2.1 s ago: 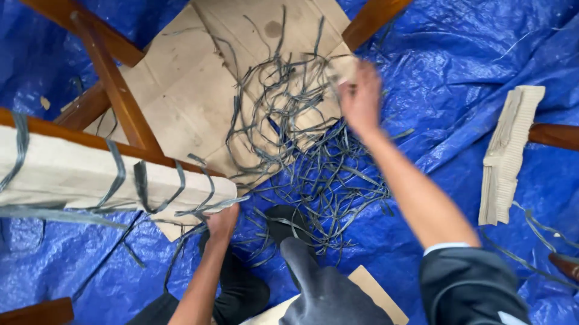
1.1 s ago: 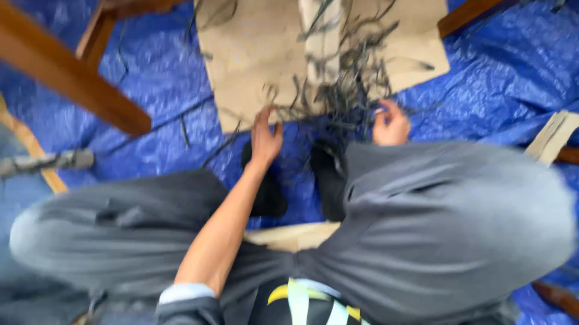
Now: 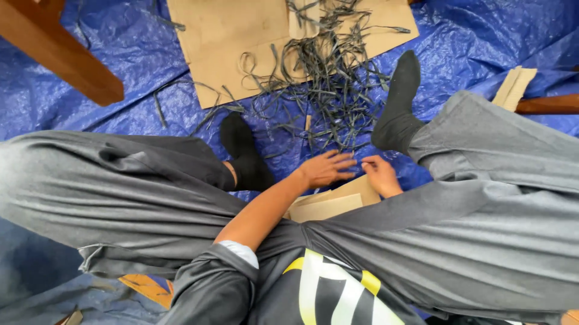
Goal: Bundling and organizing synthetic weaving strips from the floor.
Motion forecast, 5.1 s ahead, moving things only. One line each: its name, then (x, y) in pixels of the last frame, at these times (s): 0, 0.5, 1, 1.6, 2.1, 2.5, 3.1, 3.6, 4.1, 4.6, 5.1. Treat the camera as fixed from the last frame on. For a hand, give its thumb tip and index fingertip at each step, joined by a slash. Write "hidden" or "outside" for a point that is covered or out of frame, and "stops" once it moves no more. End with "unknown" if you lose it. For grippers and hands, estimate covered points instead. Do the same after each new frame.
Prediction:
tangled pile of grey plastic strips: (326, 77) (334, 71) (333, 88) (331, 87) (319, 89) (317, 98) (318, 77) (316, 68) (338, 52) (332, 58) (332, 58)
left hand: (335, 175)/(351, 171) (294, 111)/(295, 96) (250, 114)/(218, 94) (298, 123)/(297, 120) (198, 32)/(190, 24) (188, 29)/(181, 28) (291, 104)/(269, 82) (300, 115)/(297, 108) (326, 70)/(321, 44) (290, 139)/(281, 138) (321, 113)/(315, 106)
right hand: (368, 165)/(369, 161) (423, 192)/(419, 182) (505, 154)/(512, 131) (341, 134)/(354, 123) (341, 110)/(350, 96) (336, 117)/(347, 101) (357, 94)/(363, 85) (325, 98)/(331, 90) (378, 107)/(388, 101) (350, 112)/(355, 111) (395, 62)/(391, 57)

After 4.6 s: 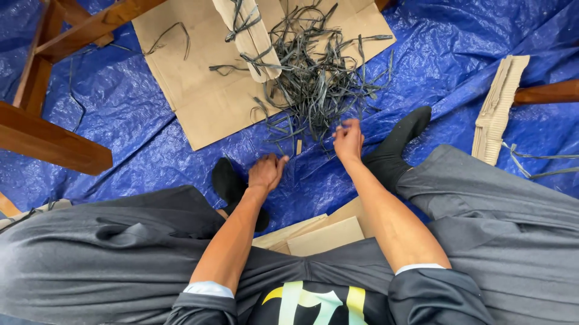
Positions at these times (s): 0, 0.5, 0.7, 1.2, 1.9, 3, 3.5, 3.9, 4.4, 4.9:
bundle of grey plastic strips: hidden hidden hidden hidden hidden hidden (316, 125) (318, 89) (290, 78) (286, 64)
small stack of cardboard pieces: (322, 235) (322, 235) (322, 235) (328, 234) (326, 223) (306, 240) stops
left hand: (283, 161)/(274, 161) (305, 136)/(299, 129) (337, 201)/(323, 182) (337, 247)/(330, 234) (346, 236)/(341, 227) (312, 173)/(307, 169) (282, 133)/(281, 124) (298, 132)/(299, 127) (289, 83)/(304, 93) (295, 59)/(297, 74)
right hand: (339, 126)/(344, 124) (367, 79)/(363, 73) (357, 74)/(358, 78) (342, 78)/(343, 81) (338, 65)/(337, 66) (327, 85)/(322, 86) (321, 117)/(312, 128) (323, 91)/(312, 103) (301, 109)/(299, 107) (300, 112)/(301, 117)

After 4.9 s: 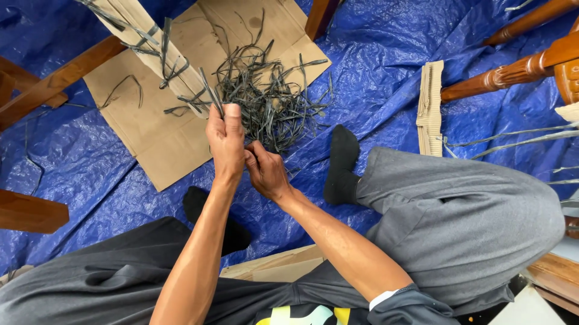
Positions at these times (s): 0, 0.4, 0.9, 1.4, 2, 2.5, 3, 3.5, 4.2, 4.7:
bundle of grey plastic strips: (222, 110) (182, 105) (174, 123) (214, 130) (205, 139) (176, 157) (179, 139) (202, 147) (166, 124) (79, 150)
left hand: (228, 106)/(233, 117) (209, 87)/(192, 114) (184, 111)/(192, 132) (225, 127)/(228, 140) (209, 133)/(220, 142) (177, 147)/(192, 157) (179, 136)/(195, 153) (203, 144)/(213, 159) (172, 115)/(181, 124) (71, 137)/(103, 148)
right hand: (246, 150)/(249, 153) (251, 158)/(254, 162) (292, 138)/(293, 134) (279, 124)/(279, 116) (238, 186)/(230, 178) (251, 190)/(245, 186) (293, 111)/(293, 106) (286, 46)/(287, 43) (179, 136)/(184, 127) (188, 178)/(180, 165)

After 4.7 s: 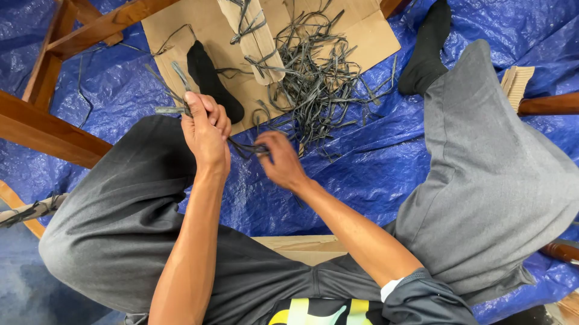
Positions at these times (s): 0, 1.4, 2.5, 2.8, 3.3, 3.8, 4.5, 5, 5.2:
bundle of grey plastic strips: (192, 108) (252, 116) (213, 105) (222, 103) (227, 112) (261, 120) (244, 118) (236, 113) (221, 109)
left hand: (189, 94)/(211, 111) (262, 114)/(262, 130) (213, 101)/(228, 124) (227, 103)/(236, 125) (236, 104)/(241, 118) (275, 121)/(278, 133) (255, 110)/(266, 117) (238, 108)/(251, 124) (228, 106)/(243, 121)
right hand: (264, 153)/(261, 139) (264, 160)/(261, 150) (297, 161)/(296, 153) (293, 147)/(293, 138) (297, 111)/(295, 112) (280, 133)/(283, 138) (272, 153)/(277, 156) (273, 156)/(276, 159) (288, 148)/(289, 142)

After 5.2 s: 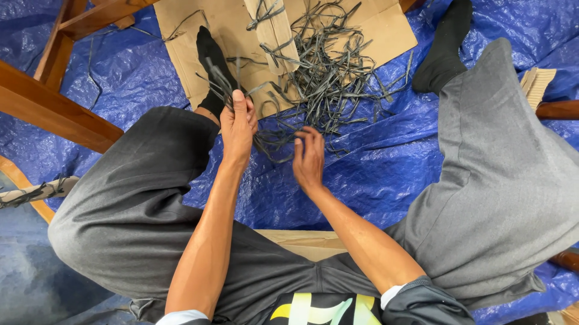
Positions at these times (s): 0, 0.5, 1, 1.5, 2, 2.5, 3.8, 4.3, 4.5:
bundle of grey plastic strips: (231, 97) (248, 106) (240, 114) (264, 118) (249, 112) (238, 106) (238, 112) (246, 111) (245, 111)
left hand: (238, 94)/(252, 110) (255, 103)/(263, 120) (247, 109)/(256, 126) (275, 119)/(278, 132) (255, 106)/(267, 122) (240, 101)/(252, 120) (257, 103)/(244, 125) (263, 105)/(262, 118) (260, 104)/(261, 115)
right hand: (296, 140)/(297, 135) (288, 144)/(292, 131) (288, 147)/(294, 132) (266, 150)/(267, 135) (274, 146)/(270, 142) (279, 153)/(274, 151) (310, 142)/(312, 125) (303, 110)/(293, 95) (300, 102)/(297, 91)

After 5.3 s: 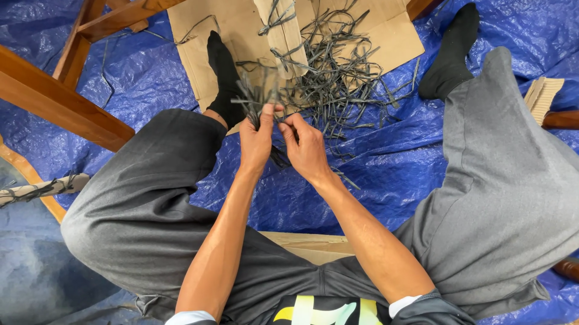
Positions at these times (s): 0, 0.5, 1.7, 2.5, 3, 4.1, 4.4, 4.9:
bundle of grey plastic strips: (258, 113) (261, 112) (221, 111) (260, 113) (238, 112) (247, 88) (263, 99) (226, 89)
left hand: (270, 107)/(281, 110) (268, 111)/(280, 117) (227, 104)/(242, 119) (272, 116)/(279, 124) (250, 107)/(254, 118) (261, 87)/(269, 105) (274, 98)/(285, 97) (241, 87)/(255, 97)
right hand: (282, 123)/(287, 127) (276, 127)/(280, 131) (315, 153)/(320, 144) (292, 120)/(279, 112) (256, 148)/(262, 140) (306, 109)/(297, 99) (291, 111)/(292, 113) (295, 112)/(298, 114)

